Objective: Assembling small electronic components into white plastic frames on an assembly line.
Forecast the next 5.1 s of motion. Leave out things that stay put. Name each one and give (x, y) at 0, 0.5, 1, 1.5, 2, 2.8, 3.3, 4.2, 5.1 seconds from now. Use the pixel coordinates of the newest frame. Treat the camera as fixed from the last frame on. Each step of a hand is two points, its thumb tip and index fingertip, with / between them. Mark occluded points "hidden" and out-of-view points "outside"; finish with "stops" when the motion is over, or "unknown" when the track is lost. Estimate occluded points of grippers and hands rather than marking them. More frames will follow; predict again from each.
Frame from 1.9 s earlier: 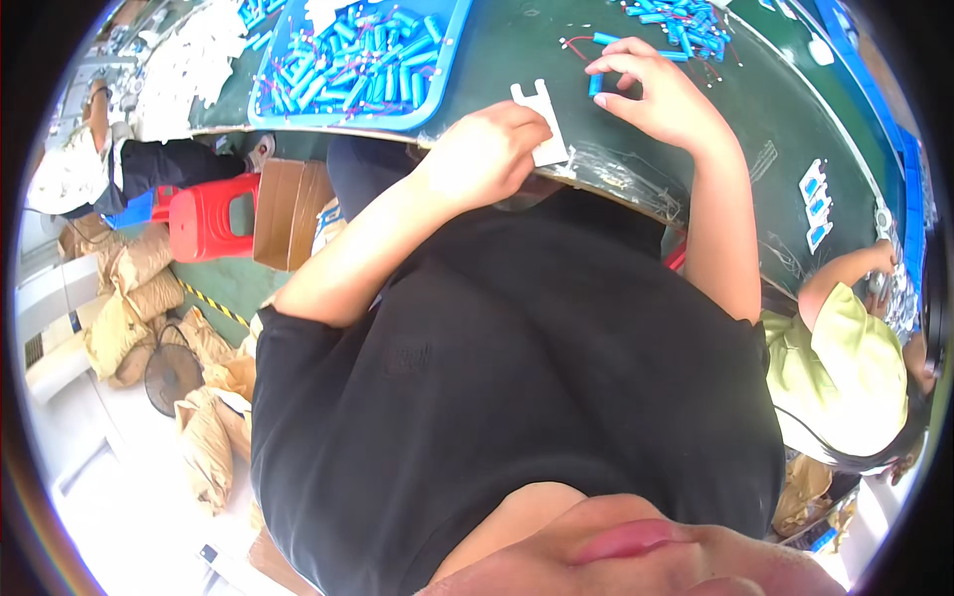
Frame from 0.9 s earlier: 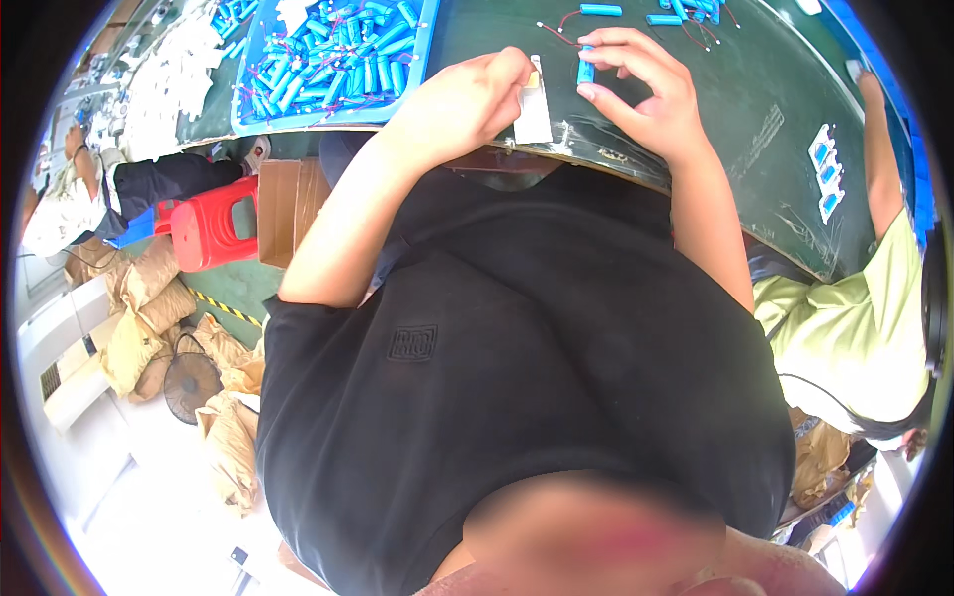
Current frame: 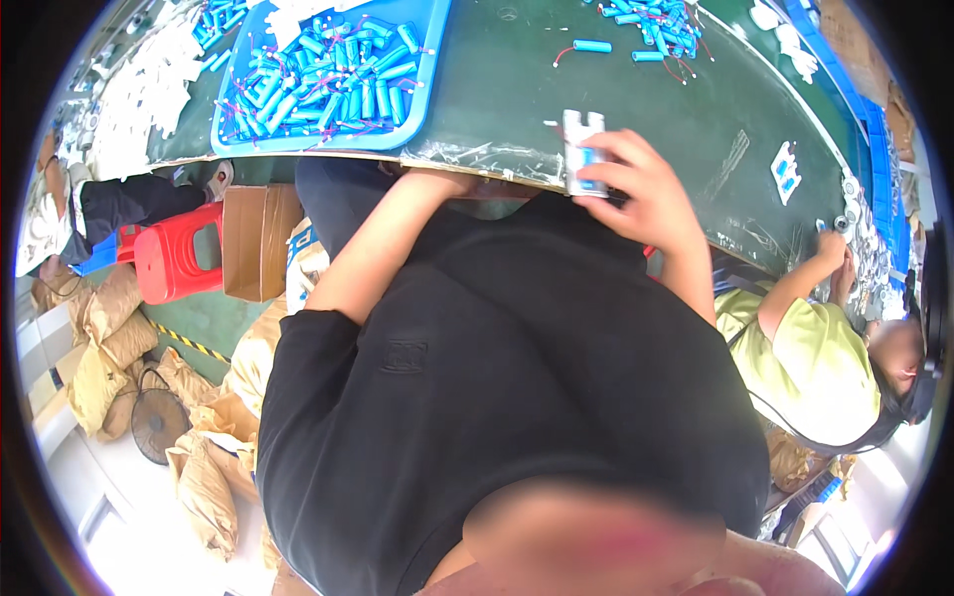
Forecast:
white plastic frame: (584, 153) (767, 164) stops
blue battery with wire: (587, 161) (766, 160) stops
white plastic frame: hidden hidden hidden hidden (534, 112) (535, 115) (543, 120) (522, 108) (778, 206)
blue battery with wire: (592, 46) (592, 46) (599, 60) (590, 80) (599, 101) (593, 96) (593, 92) (530, 120) (783, 210)
left hand: (493, 146)/(495, 123) (462, 84)/(464, 79) outside outside (526, 122)/(530, 116) (520, 116)/(528, 105) (524, 113)/(533, 102) (476, 217)/(480, 213) (445, 223)/(449, 225)
right hand: (586, 201)/(588, 178) (646, 86)/(638, 53) (593, 66)/(595, 52) (580, 82)/(587, 75) (606, 114)/(594, 83) (593, 109)/(590, 81) (592, 106)/(589, 81) (545, 136)/(530, 114) (694, 107)/(688, 89)

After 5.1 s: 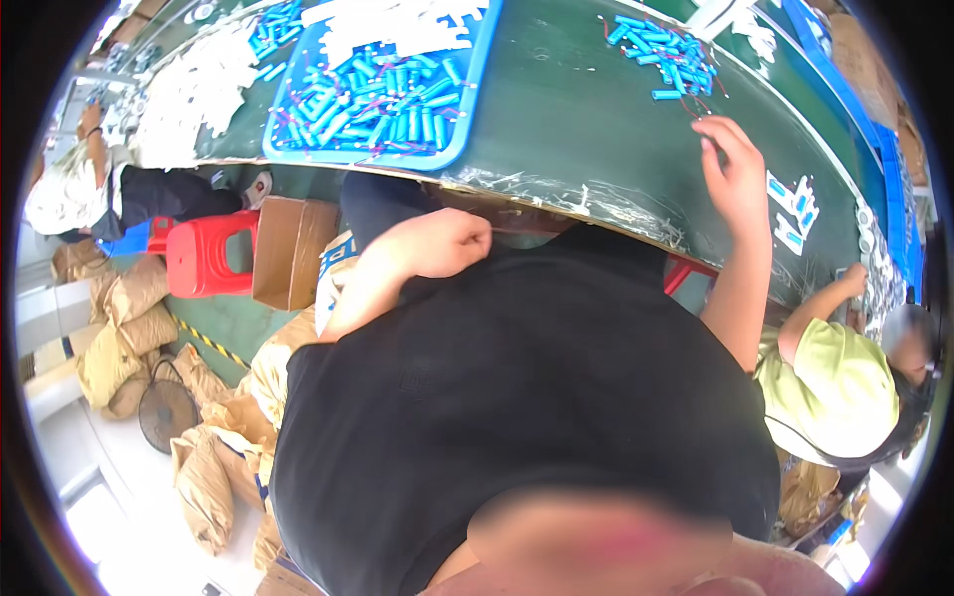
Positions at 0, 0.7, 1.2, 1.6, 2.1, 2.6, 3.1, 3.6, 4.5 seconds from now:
white plastic frame: hidden hidden (585, 155) (591, 154) (592, 159) (586, 149) (587, 147) (709, 177) (810, 235)
blue battery with wire: (666, 95) (681, 99) (627, 133) (630, 129) (629, 128) (627, 123) (599, 154) (710, 189) (810, 232)
left hand: (477, 245)/(481, 248) (438, 46)/(463, 19) (562, 149)/(570, 93) (567, 172)/(572, 168) (572, 165)/(573, 162) (576, 138)/(577, 123) (506, 233)/(507, 234) (508, 230)/(513, 214) (464, 8)/outside
right hand: (708, 142)/(702, 125) (674, 104)/(684, 93) (625, 148)/(632, 135) (631, 137)/(637, 124) (628, 136)/(634, 123) (627, 139)/(631, 122) (601, 177)/(601, 150) (698, 200)/(713, 177) (698, 66)/(696, 60)

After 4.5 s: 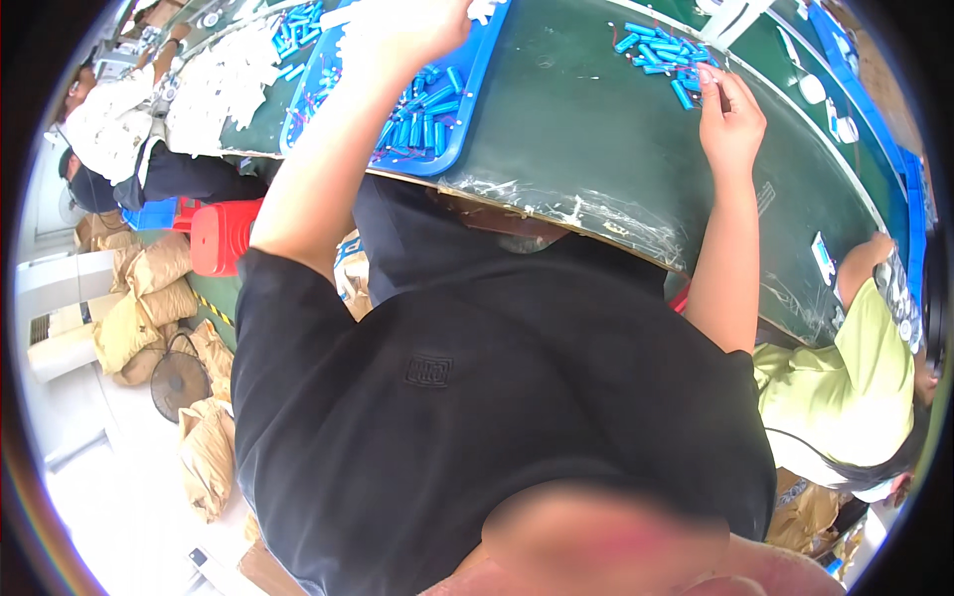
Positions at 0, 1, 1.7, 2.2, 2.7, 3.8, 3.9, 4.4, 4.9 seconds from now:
white plastic frame: hidden (552, 173) (557, 175) (559, 181) (562, 178) (564, 161) (564, 160) (768, 205) (814, 228)
blue battery with wire: (681, 94) (681, 94) (608, 146) (606, 148) (614, 141) (573, 170) (571, 170) (771, 210) (813, 232)
left hand: (466, 16)/outside (532, 146)/(539, 128) (536, 179)/(535, 174) (536, 182)/(546, 173) (533, 184)/(539, 178) (501, 227)/(503, 230) (504, 192)/(509, 192) (512, 244)/(524, 223) (427, 29)/(413, 19)
right hand: (702, 73)/(701, 66) (613, 119)/(611, 76) (602, 159)/(609, 136) (601, 160)/(608, 134) (609, 155)/(618, 126) (581, 191)/(572, 165) (575, 198)/(570, 168) (757, 203)/(771, 189) (675, 151)/(664, 132)

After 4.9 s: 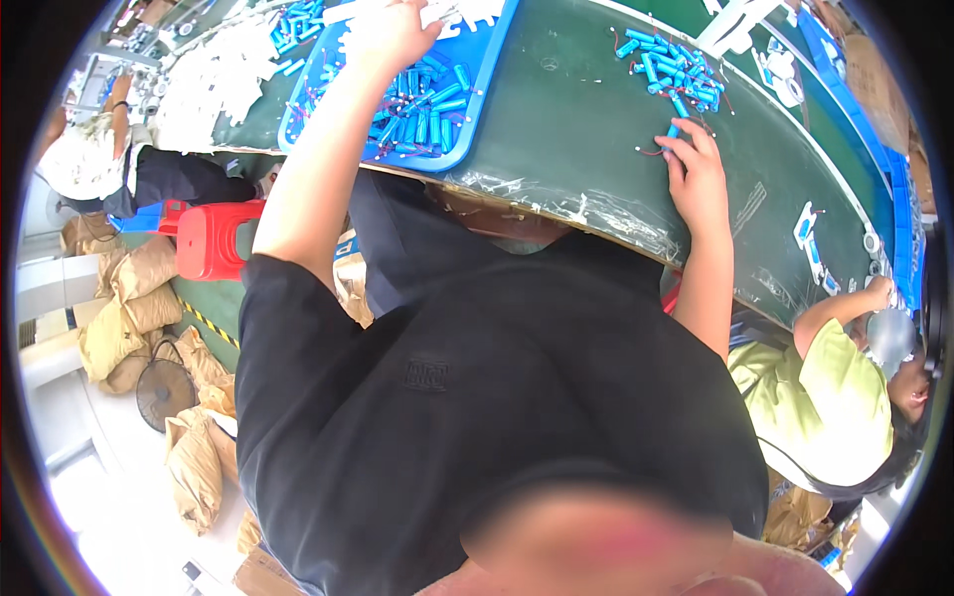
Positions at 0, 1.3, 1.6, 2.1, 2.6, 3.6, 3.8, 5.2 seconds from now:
white plastic frame: hidden (585, 152) (585, 156) (580, 165) (580, 160) (791, 213) stops
blue battery with wire: (672, 133) (650, 150) (646, 150) (622, 145) (578, 168) (792, 212) stops
blue battery with wire: (680, 106) (680, 106) (680, 106) (680, 106) (680, 106) (685, 114) (708, 117) (637, 137)
left hand: (431, 28)/(416, 17) (565, 160)/(570, 154) (567, 155)/(574, 150) (571, 146)/(573, 138) (501, 198)/(506, 187) (437, 42)/(435, 32) (419, 42)/(422, 29) (577, 177)/(579, 176)
right hand: (672, 152)/(662, 134) (647, 157)/(651, 133) (646, 157)/(649, 132) (626, 164)/(624, 134) (585, 193)/(585, 162) (690, 125)/(696, 115) (712, 128)/(715, 119) (626, 146)/(638, 126)

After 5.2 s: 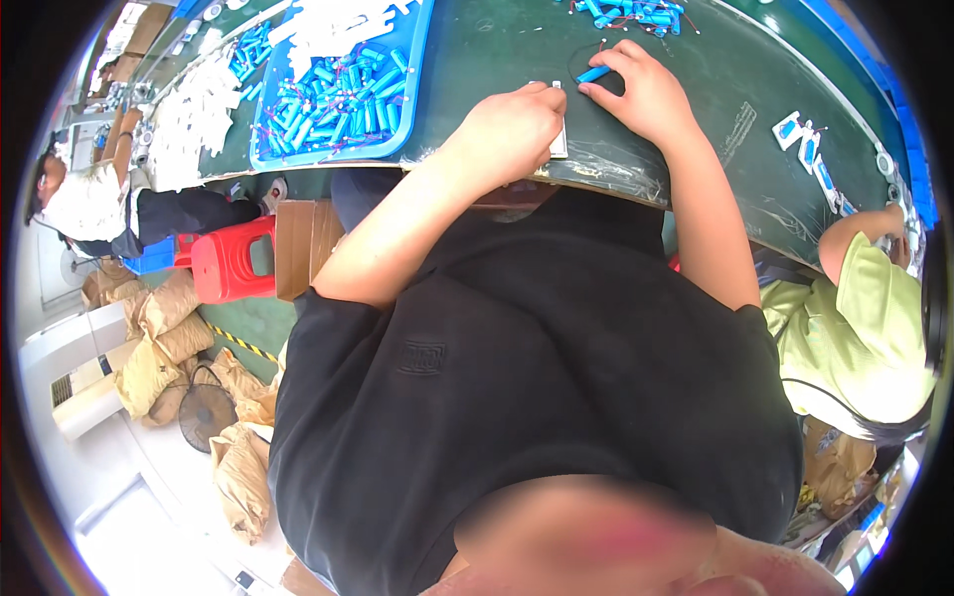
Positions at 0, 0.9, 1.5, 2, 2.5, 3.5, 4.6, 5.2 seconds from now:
white plastic frame: (556, 124) (553, 118) (549, 114) (756, 130) (777, 134) stops
blue battery with wire: (593, 74) (604, 88) (555, 125) (761, 139) (781, 142) stops
left hand: (538, 129)/(541, 127) (545, 108)/(543, 100) (472, 212)/(470, 214) (482, 149)/(483, 136) (460, 179)/(487, 174) (376, 45)/(373, 41) (528, 114)/(529, 107) (523, 103)/(525, 94)
right hand: (588, 87)/(597, 64) (609, 101)/(596, 78) (574, 147)/(554, 120) (745, 139)/(752, 116) (607, 5)/outside unknown

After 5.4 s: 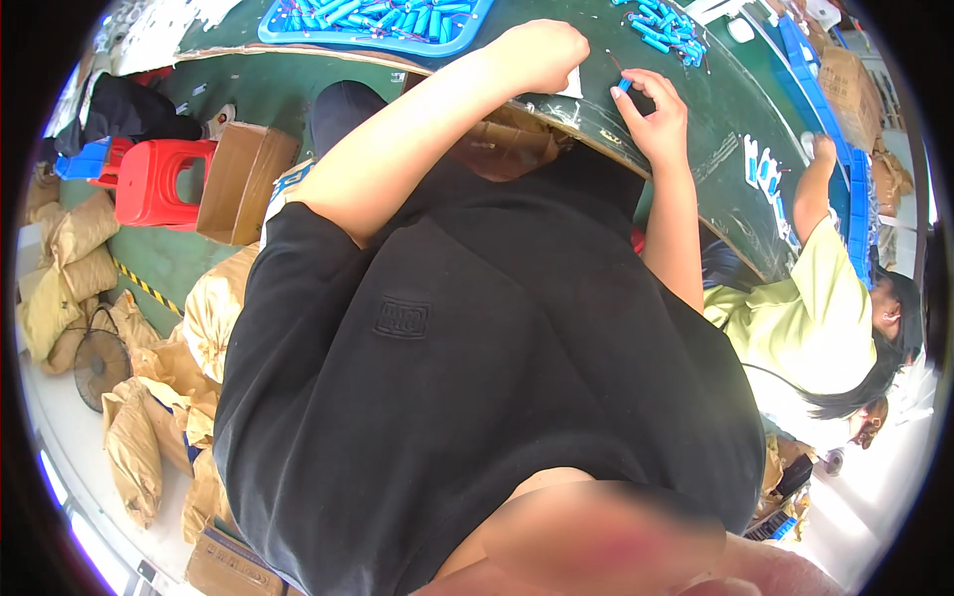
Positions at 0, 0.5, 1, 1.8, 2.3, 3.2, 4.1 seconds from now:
white plastic frame: (571, 79) (572, 78) (567, 78) (567, 69) (574, 77) (742, 158) (742, 158)
blue battery with wire: (623, 85) (627, 87) (623, 87) (577, 70) (580, 87) (745, 163) (745, 163)
left hand: (553, 70)/(559, 63) (551, 66)/(549, 62) (555, 60)/(552, 54) (520, 118)/(522, 116) (505, 130)/(495, 128) (508, 163)/(588, 76) (548, 155)/(613, 81)
right hand: (615, 90)/(625, 75) (617, 90)/(627, 72) (614, 88)/(622, 69) (571, 73)/(568, 51) (569, 106)/(583, 77) (665, 114)/(670, 103) (664, 115)/(668, 101)

